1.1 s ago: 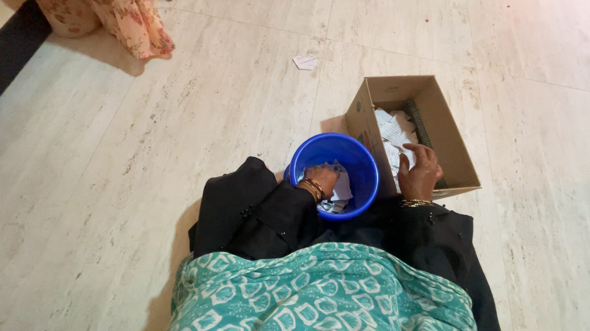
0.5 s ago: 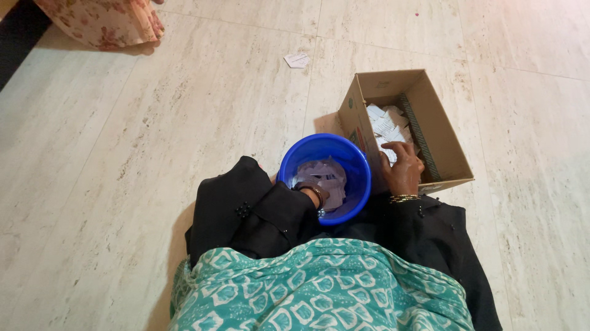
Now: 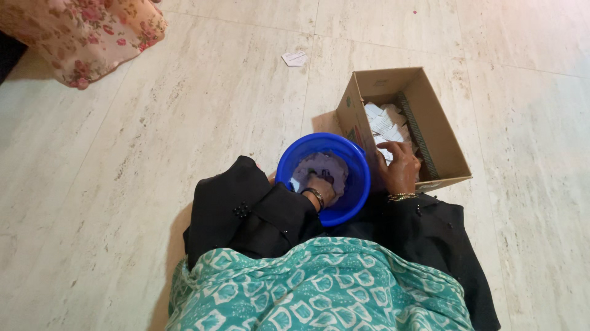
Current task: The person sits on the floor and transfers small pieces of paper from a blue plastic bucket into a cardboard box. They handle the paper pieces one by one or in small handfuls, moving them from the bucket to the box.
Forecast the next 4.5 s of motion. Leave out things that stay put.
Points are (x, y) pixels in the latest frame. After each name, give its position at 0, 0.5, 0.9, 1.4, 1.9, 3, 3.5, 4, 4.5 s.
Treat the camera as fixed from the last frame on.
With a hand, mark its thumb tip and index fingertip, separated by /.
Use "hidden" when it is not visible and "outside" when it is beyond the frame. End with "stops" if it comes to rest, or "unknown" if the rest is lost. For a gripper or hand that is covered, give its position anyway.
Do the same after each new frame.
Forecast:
small white paper piece: hidden (339, 153) (344, 150) (364, 155) (391, 135) hidden hidden hidden hidden
small white paper piece: hidden hidden hidden hidden hidden (350, 171) (370, 153) (367, 149) (364, 148)
left hand: (328, 194)/(328, 194) (335, 161)/(331, 158) (335, 151)/(333, 150) (335, 167)/(335, 165) (317, 194)/(323, 184) (341, 161)/(346, 157) (340, 165)/(344, 158) (322, 196)/(324, 176) (318, 199)/(319, 193)
right hand: (377, 153)/(380, 147) (362, 161)/(363, 145) (355, 161)/(358, 143) (376, 151)/(373, 148) (383, 155)/(384, 146) (360, 166)/(356, 156) (385, 156)/(377, 147) (380, 159)/(375, 147) (374, 156)/(371, 146)

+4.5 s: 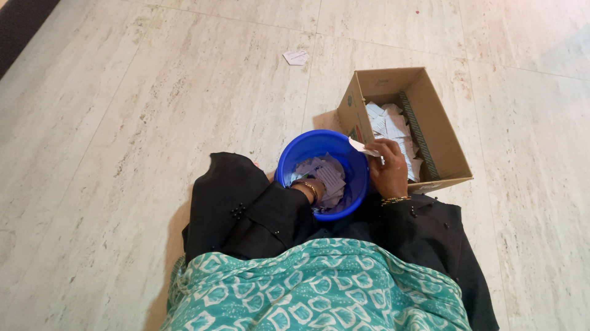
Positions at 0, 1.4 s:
left hand: (316, 198)/(318, 192) (339, 165)/(344, 159)
right hand: (372, 155)/(369, 145) (356, 157)/(355, 153)

